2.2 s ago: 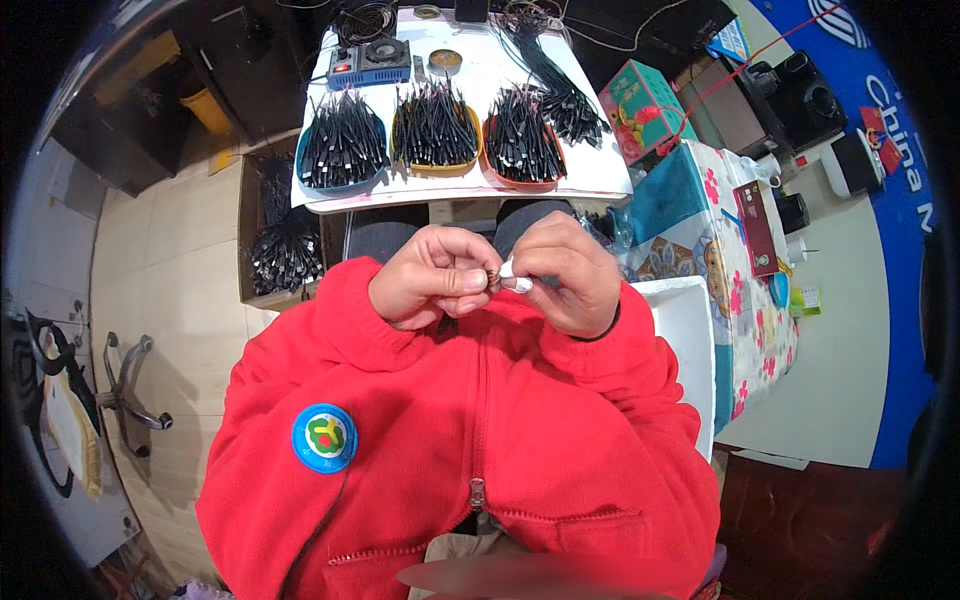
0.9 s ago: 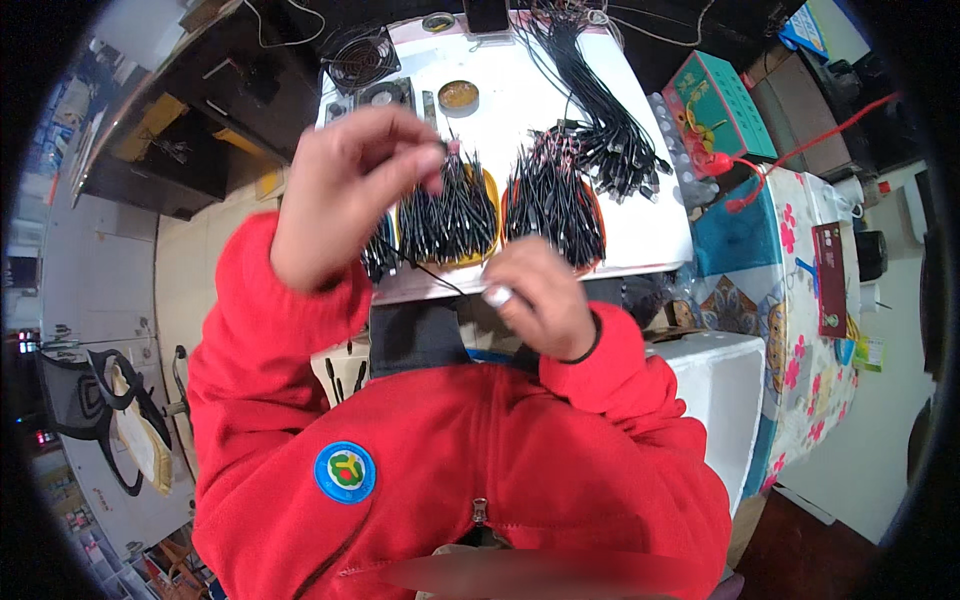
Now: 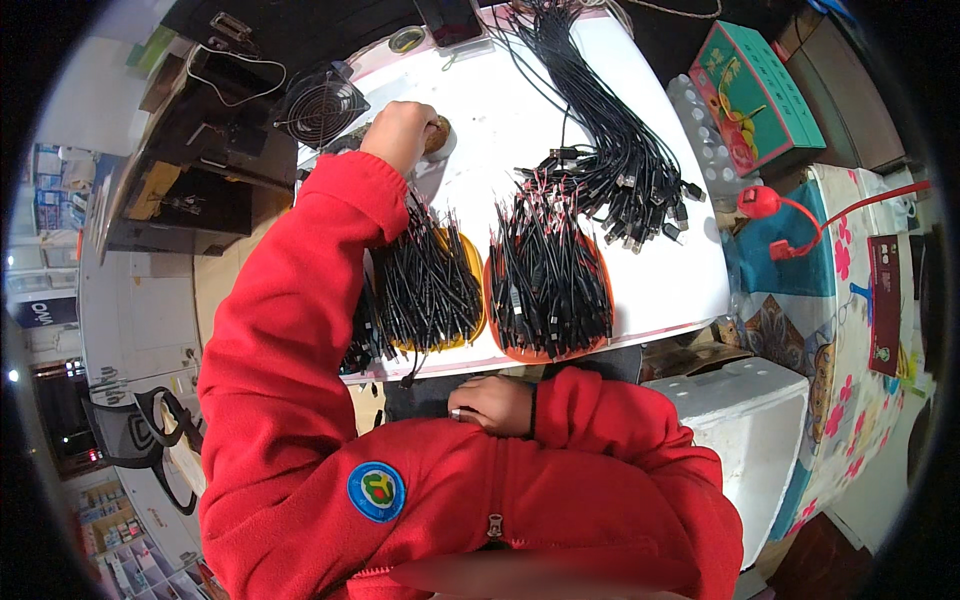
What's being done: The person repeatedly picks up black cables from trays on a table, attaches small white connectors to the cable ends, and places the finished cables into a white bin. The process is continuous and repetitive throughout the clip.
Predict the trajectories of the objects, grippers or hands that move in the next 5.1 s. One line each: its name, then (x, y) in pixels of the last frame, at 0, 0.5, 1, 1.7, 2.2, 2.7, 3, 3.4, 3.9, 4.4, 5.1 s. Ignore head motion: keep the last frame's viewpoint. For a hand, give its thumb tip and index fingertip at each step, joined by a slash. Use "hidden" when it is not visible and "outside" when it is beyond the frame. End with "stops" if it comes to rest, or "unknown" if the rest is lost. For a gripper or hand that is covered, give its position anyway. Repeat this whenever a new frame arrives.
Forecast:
black multi-head cable: (415, 300) (419, 317) (391, 313) (394, 316) (401, 315) (345, 479) (428, 536) outside (687, 433) hidden hidden
left hand: (430, 127)/(434, 122) (399, 121)/(398, 114) (330, 163)/(328, 155) (328, 159)/(329, 156) (328, 152)/(325, 147) (257, 411)/(263, 387) (388, 550)/(408, 542) (430, 456)/(444, 409) (337, 358)/(337, 344) (320, 278)/(313, 284) (284, 289)/(279, 280)
right hand: (453, 418)/(453, 412) (458, 417)/(458, 409) (466, 409)/(463, 401) (465, 411)/(466, 403) (469, 403)/(470, 396) (467, 439)/(469, 429) (436, 526)/(432, 490) outside/(754, 599) (700, 425)/(704, 415) (548, 388)/(561, 380) (456, 249)/(473, 243)

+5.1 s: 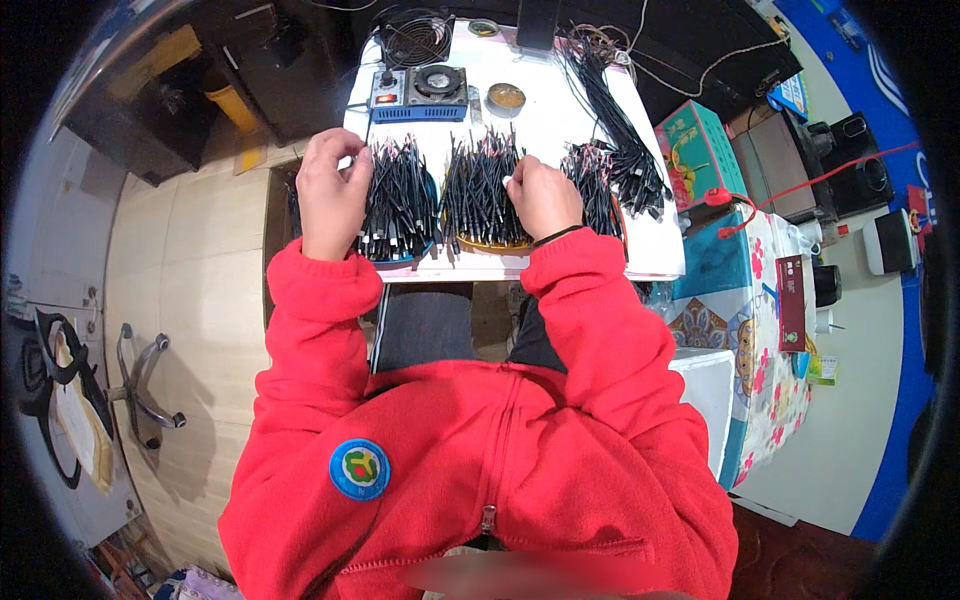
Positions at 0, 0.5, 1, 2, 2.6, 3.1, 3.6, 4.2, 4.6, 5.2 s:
short black cable with silver plug: (365, 187) (468, 268) (524, 315) (558, 332) (554, 342) (551, 301) (540, 279) (498, 267) (508, 281) (553, 346)
short black cable: (510, 195) (524, 275) (530, 339) (567, 331) (562, 340) (558, 299) (546, 277) (503, 263) (513, 278) (557, 345)
left hand: (363, 151)/(361, 141) (469, 234)/(478, 231) (531, 293)/(551, 282) (552, 329)/(567, 331) (547, 334)/(560, 346) (543, 294)/(554, 294) (535, 274)/(545, 277) (487, 264)/(501, 271) (497, 278)/(512, 280) (542, 352)/(549, 351)
right hand: (512, 182)/(526, 182) (531, 253)/(534, 246) (533, 323)/(535, 316) (577, 334)/(586, 323) (582, 340)/(577, 322) (568, 309)/(575, 303) (556, 275)/(555, 258) (523, 264)/(522, 246) (528, 277)/(527, 261) (546, 270)/(537, 257)

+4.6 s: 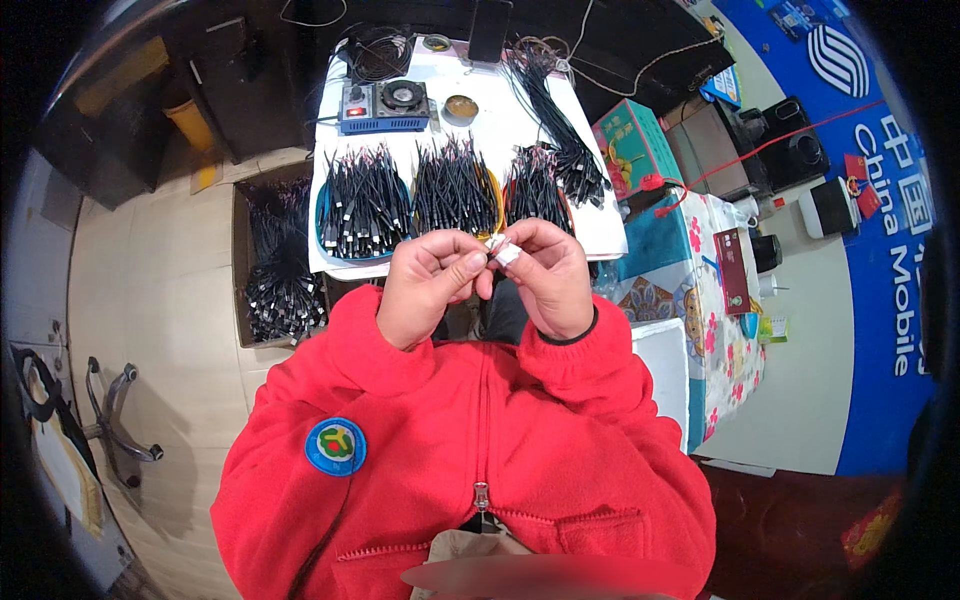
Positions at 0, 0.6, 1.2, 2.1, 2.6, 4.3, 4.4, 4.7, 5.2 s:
short black cable with silver plug: (486, 258) (523, 315) (455, 306) (439, 270) (444, 274) (522, 235) (522, 236) (534, 250) (533, 250)
short black cable: (490, 255) (527, 313) (459, 305) (443, 269) (448, 273) hidden hidden hidden hidden
short black cable with pink wires: hidden hidden hidden hidden hidden (524, 262) (525, 263) (539, 249) (538, 248)
left hand: (477, 256)/(489, 258) (515, 320)/(521, 320) (450, 308)/(453, 305) (437, 272)/(440, 271) (440, 278)/(447, 276) (523, 229)/(529, 227) (525, 232)/(530, 230) (533, 251)/(538, 248) (530, 254)/(536, 248)
right hand: (503, 253)/(500, 241) (510, 253)/(501, 243) (440, 198)/(424, 196) (443, 241)/(428, 228) (462, 216)/(451, 202) (529, 284)/(540, 279) (534, 280)/(545, 273) (552, 249)/(550, 237) (550, 253)/(547, 240)

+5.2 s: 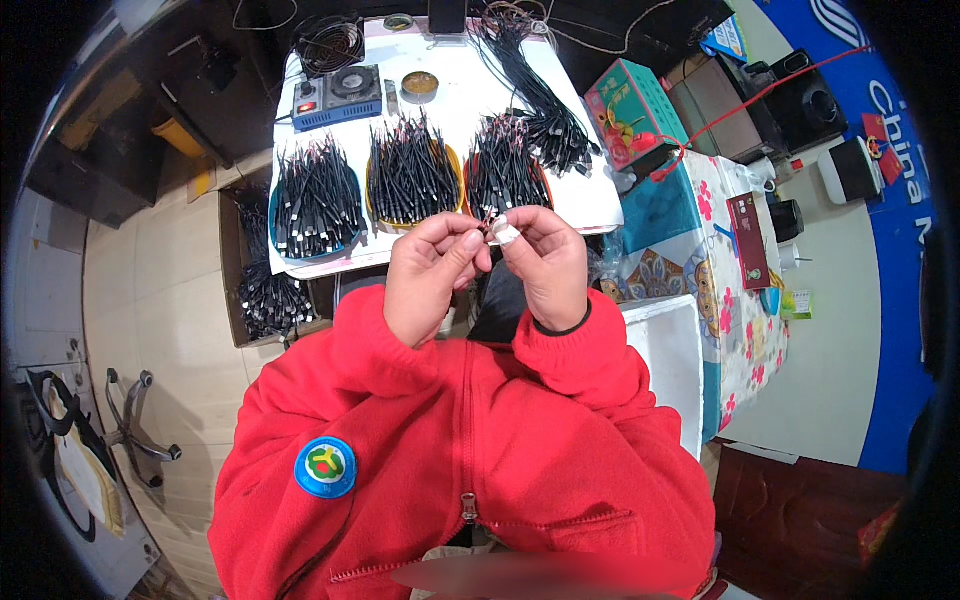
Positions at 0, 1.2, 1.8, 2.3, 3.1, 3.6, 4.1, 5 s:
short black cable with silver plug: (482, 232) (491, 266) (468, 227) (466, 225) (450, 202) (459, 231) (493, 322) (478, 258)
short black cable with pink wires: (487, 229) (497, 261) hidden hidden hidden hidden hidden hidden
long black USB cable: hidden hidden (541, 110) (547, 98) (605, 60) (448, 287) (485, 263) (483, 265)
left hand: (476, 237)/(485, 229) (484, 276)/(498, 264) (459, 232)/(473, 233) (459, 230)/(471, 231) (453, 195)/(468, 185) (473, 214)/(488, 215) (488, 320)/(494, 337) (469, 259)/(487, 257)
right hand: (501, 233)/(500, 218) (518, 256)/(498, 243) (543, 107)/(549, 104) (554, 94)/(559, 92) (607, 72)/(609, 74) (467, 288)/(469, 279) (498, 237)/(487, 223) (510, 255)/(502, 244)

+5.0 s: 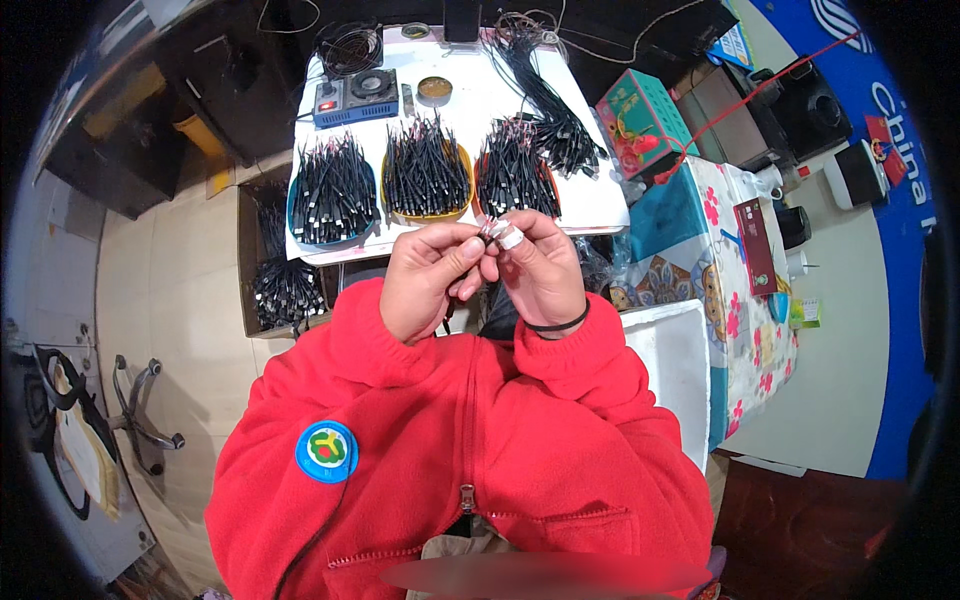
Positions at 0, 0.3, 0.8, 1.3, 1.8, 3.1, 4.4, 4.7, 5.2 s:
short black cable with silver plug: (483, 240) (482, 239) (488, 249) (488, 250) (492, 259) (492, 259) (482, 277) (486, 281) (482, 300)
long black USB cable: (487, 247) (485, 244) (490, 252) (490, 252) (494, 262) (489, 260) (480, 278) (483, 283) (480, 301)
left hand: (474, 241)/(492, 241) (473, 243)/(490, 246) (481, 251)/(495, 260) (480, 253)/(493, 259) (484, 260)/(498, 269) (487, 266)/(495, 267) (469, 292)/(478, 271) (475, 294)/(477, 272) (470, 299)/(483, 298)
right hand: (512, 237)/(505, 227) (503, 246)/(504, 231) (510, 252)/(516, 240) (505, 255)/(505, 241) (512, 258)/(508, 245) (511, 240)/(511, 249) (510, 286)/(510, 272) (503, 288)/(505, 273) (504, 301)/(497, 278)

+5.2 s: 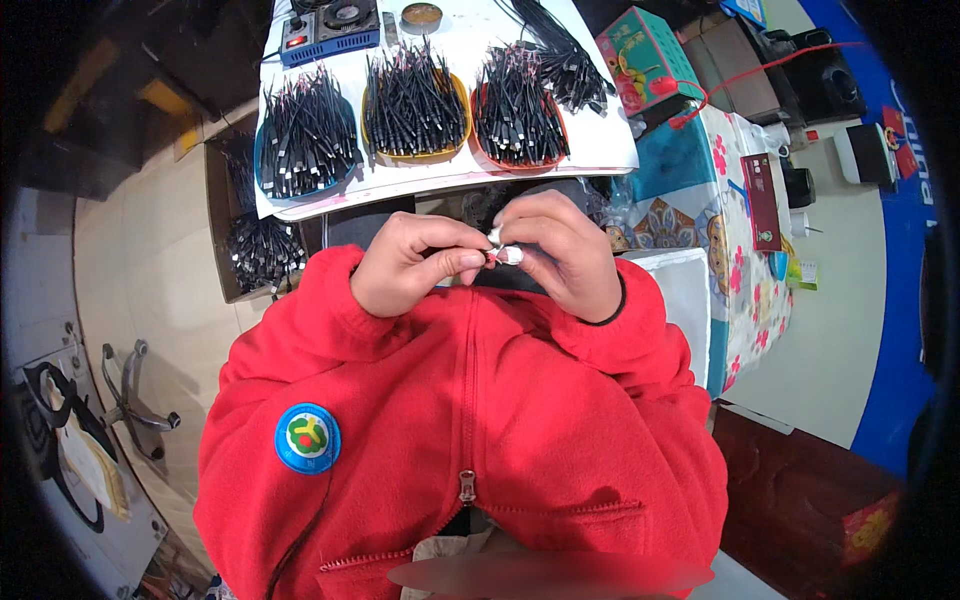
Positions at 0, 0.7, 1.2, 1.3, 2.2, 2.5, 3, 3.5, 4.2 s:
long black USB cable: (487, 256) (474, 252) (483, 261) (476, 262) (474, 264) (473, 256) (255, 140) (352, 131) (355, 136)
left hand: (475, 254)/(490, 252) (463, 248)/(478, 244) (475, 258)/(481, 247) (468, 265)/(478, 259) (466, 262)/(481, 253) (465, 261)/(482, 251) outside (393, 12)/(398, 11) (388, 21)/(389, 21)
right hand: (514, 256)/(509, 231) (519, 261)/(511, 235) (508, 252)/(498, 261) (508, 259)/(501, 254) (491, 268)/(498, 251) (494, 265)/(500, 213) (324, 306)/(313, 326) (350, 216)/(335, 240) (355, 206)/(340, 236)

